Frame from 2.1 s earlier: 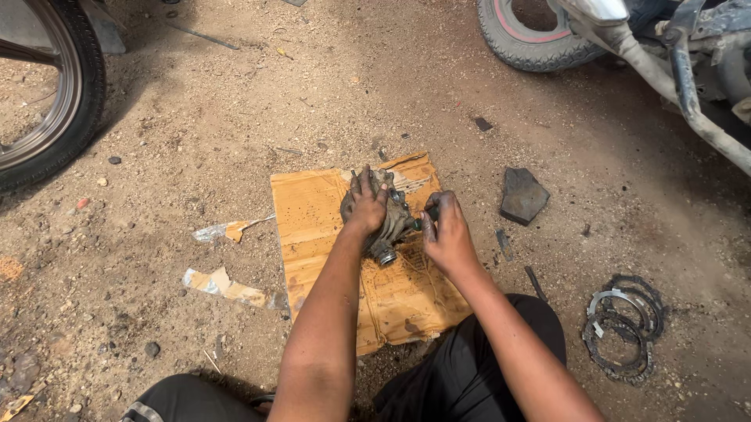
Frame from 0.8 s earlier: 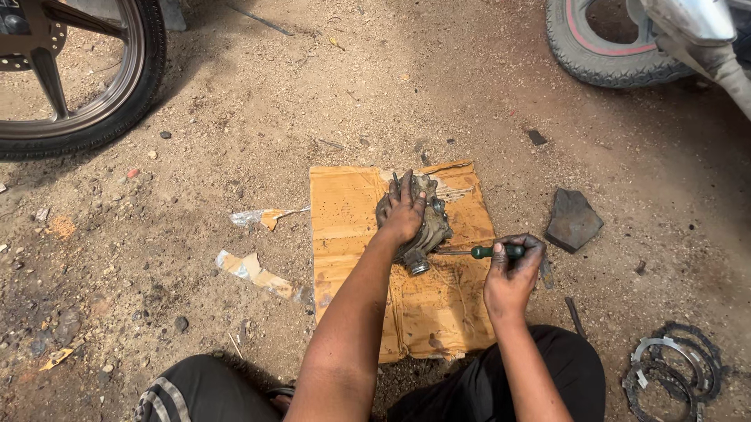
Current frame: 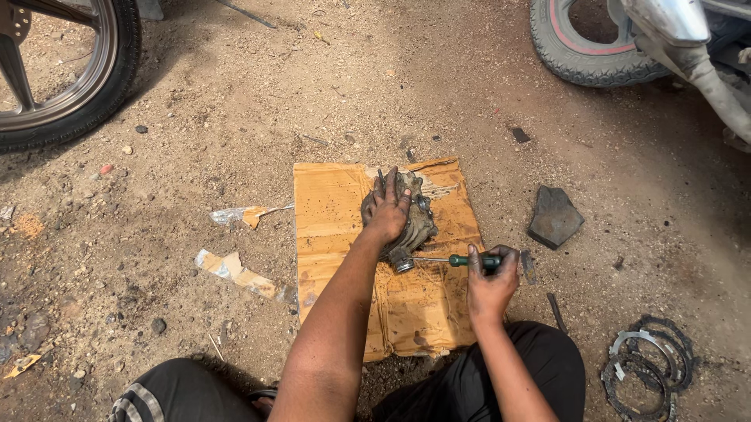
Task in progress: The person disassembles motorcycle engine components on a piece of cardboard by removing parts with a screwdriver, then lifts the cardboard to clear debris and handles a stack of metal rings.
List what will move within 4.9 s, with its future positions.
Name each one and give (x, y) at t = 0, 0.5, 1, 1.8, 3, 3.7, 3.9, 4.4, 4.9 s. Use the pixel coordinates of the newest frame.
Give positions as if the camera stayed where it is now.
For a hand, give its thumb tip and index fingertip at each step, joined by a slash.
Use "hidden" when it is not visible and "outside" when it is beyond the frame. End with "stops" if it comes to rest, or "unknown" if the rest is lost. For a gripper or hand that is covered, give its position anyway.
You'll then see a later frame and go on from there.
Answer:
green-handled screwdriver: (455, 260) (433, 289) (424, 282) (412, 302) (437, 277) (444, 279) (439, 290) (423, 306) (458, 287)
right hand: (471, 251)/(487, 255) (432, 306)/(438, 296) (421, 300)/(426, 285) (408, 317)/(424, 292) (439, 291)/(434, 279) (451, 287)/(455, 283) (444, 301)/(450, 291) (419, 319)/(432, 295) (461, 298)/(466, 286)

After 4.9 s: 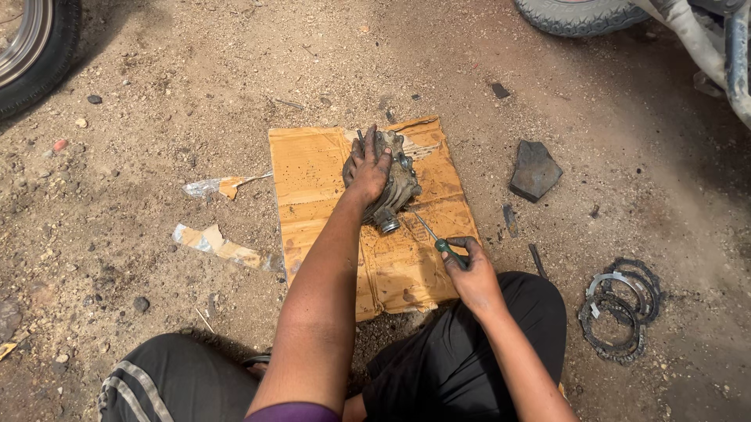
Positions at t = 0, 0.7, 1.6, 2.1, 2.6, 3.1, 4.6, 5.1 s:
green-handled screwdriver: (440, 244) (410, 225) (392, 246) (427, 226) (438, 197) (429, 203) (433, 212) (428, 218)
right hand: (443, 254)/(448, 242) (412, 232)/(408, 213) (389, 258)/(384, 258) (430, 245)/(443, 235) (430, 195)/(446, 199) (426, 200)/(436, 202) (432, 211)/(443, 210) (429, 226)/(437, 219)

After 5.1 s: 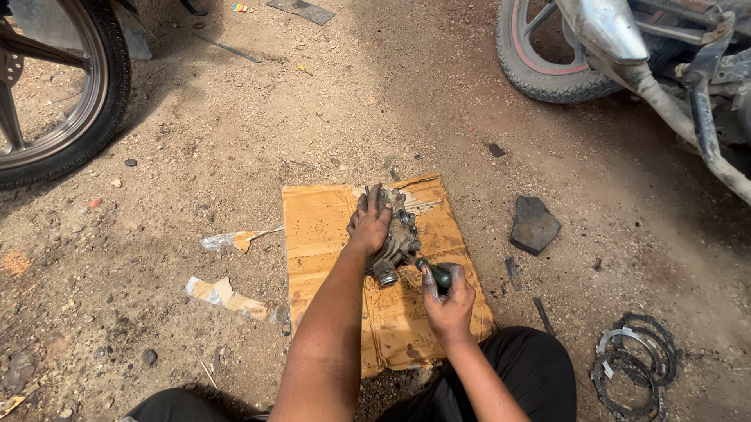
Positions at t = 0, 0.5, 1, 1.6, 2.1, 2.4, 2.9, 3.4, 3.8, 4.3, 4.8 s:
green-handled screwdriver: (428, 268) (427, 267) (430, 249) (422, 217) (416, 218) (417, 211) (417, 207) (456, 213) (418, 207) (397, 203) (405, 225)
right hand: (430, 276)/(437, 270) (426, 274)/(434, 273) (434, 238)/(448, 245) (416, 199)/(435, 203) (416, 201)/(430, 211) (413, 197)/(431, 206) (409, 201)/(425, 209) (476, 167)/(478, 170) (431, 164)/(428, 169) (408, 178)/(402, 193) (423, 198)/(414, 211)

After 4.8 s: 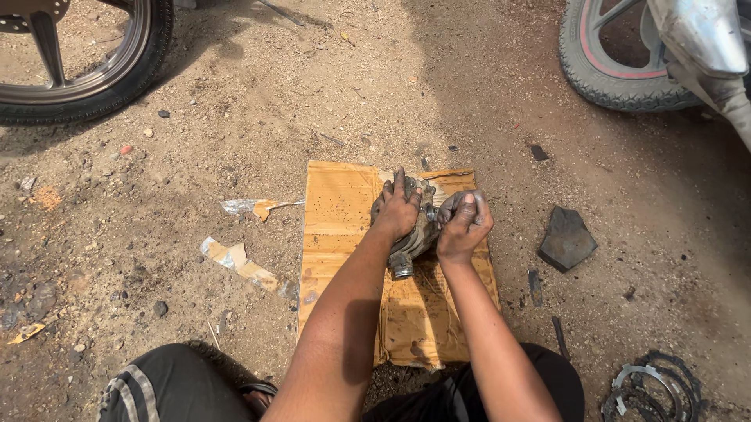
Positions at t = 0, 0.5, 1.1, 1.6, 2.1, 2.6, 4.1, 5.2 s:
green-handled screwdriver: (442, 218) (439, 221) (443, 215) (436, 216) (429, 230) (500, 267) (450, 287) (407, 276)
left hand: (420, 189)/(399, 167) (419, 192)/(399, 170) (416, 189)/(397, 167) (418, 187)/(398, 166) (414, 190)/(393, 171) (412, 182)/(392, 163) (379, 182)/(363, 172) (373, 179)/(368, 191)
right hand: (467, 192)/(454, 205) (465, 201)/(452, 212) (476, 191)/(464, 204) (458, 197)/(447, 209) (427, 220)/(424, 235) (504, 252)/(495, 250) (438, 287)/(449, 281) (398, 280)/(409, 287)

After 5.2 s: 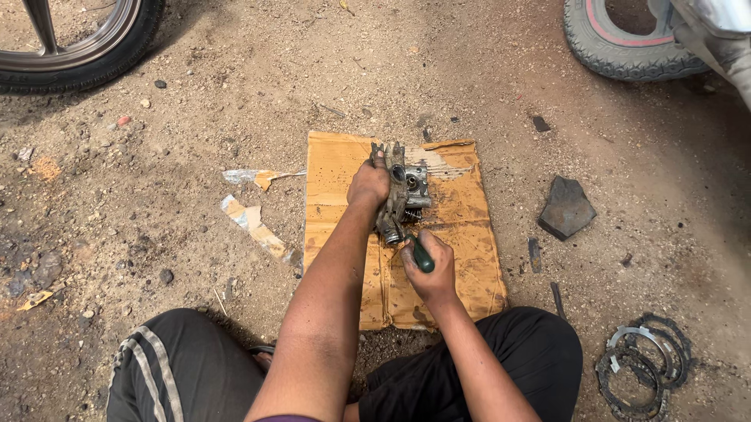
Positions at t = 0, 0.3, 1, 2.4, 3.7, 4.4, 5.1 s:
green-handled screwdriver: (414, 246) (415, 250) (407, 259) (436, 243) (444, 236) (451, 244) (423, 256)
greasy metal engine cylinder head: (398, 192) (398, 192) (399, 190) (411, 185) (412, 201) (414, 186) (410, 191)
left hand: (379, 154)/(373, 167) (379, 152)/(373, 163) (380, 147)/(373, 159) (422, 222)/(430, 226) (422, 175)/(391, 167) (432, 171)/(418, 163) (429, 179)/(406, 165)
right hand: (406, 249)/(417, 256) (406, 252)/(418, 260) (398, 265)/(404, 249) (425, 258)/(433, 233) (439, 248)/(441, 236) (453, 254)/(450, 237) (429, 279)/(428, 250)

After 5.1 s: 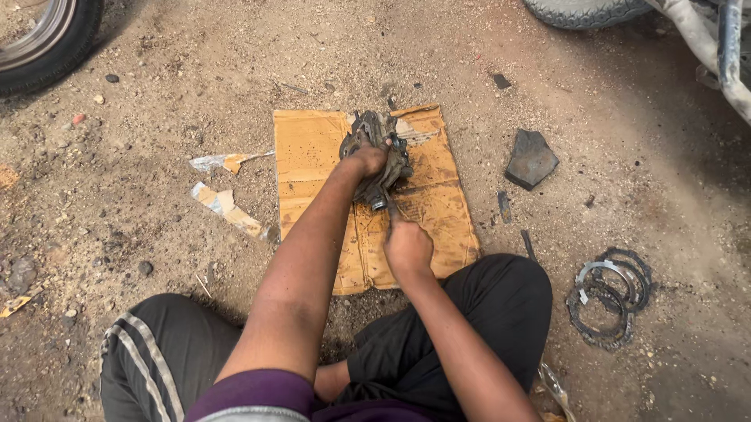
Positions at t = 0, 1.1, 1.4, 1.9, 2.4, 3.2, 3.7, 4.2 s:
green-handled screwdriver: (392, 213) (399, 234) (405, 233) (405, 224) (404, 213) (400, 210) (395, 209) (394, 203)
left hand: (391, 143)/(369, 135) (388, 142)/(358, 133) (389, 143)/(359, 134) (389, 140)/(365, 133) (392, 136)/(364, 127) (383, 141)/(360, 136) (382, 154)/(354, 146) (381, 160)/(365, 157)
right hand: (399, 233)/(396, 208) (401, 255)/(399, 231) (404, 245)/(405, 225) (398, 230)/(402, 216) (406, 224)/(403, 208) (412, 230)/(402, 211) (406, 226)/(400, 213) (407, 222)/(403, 219)

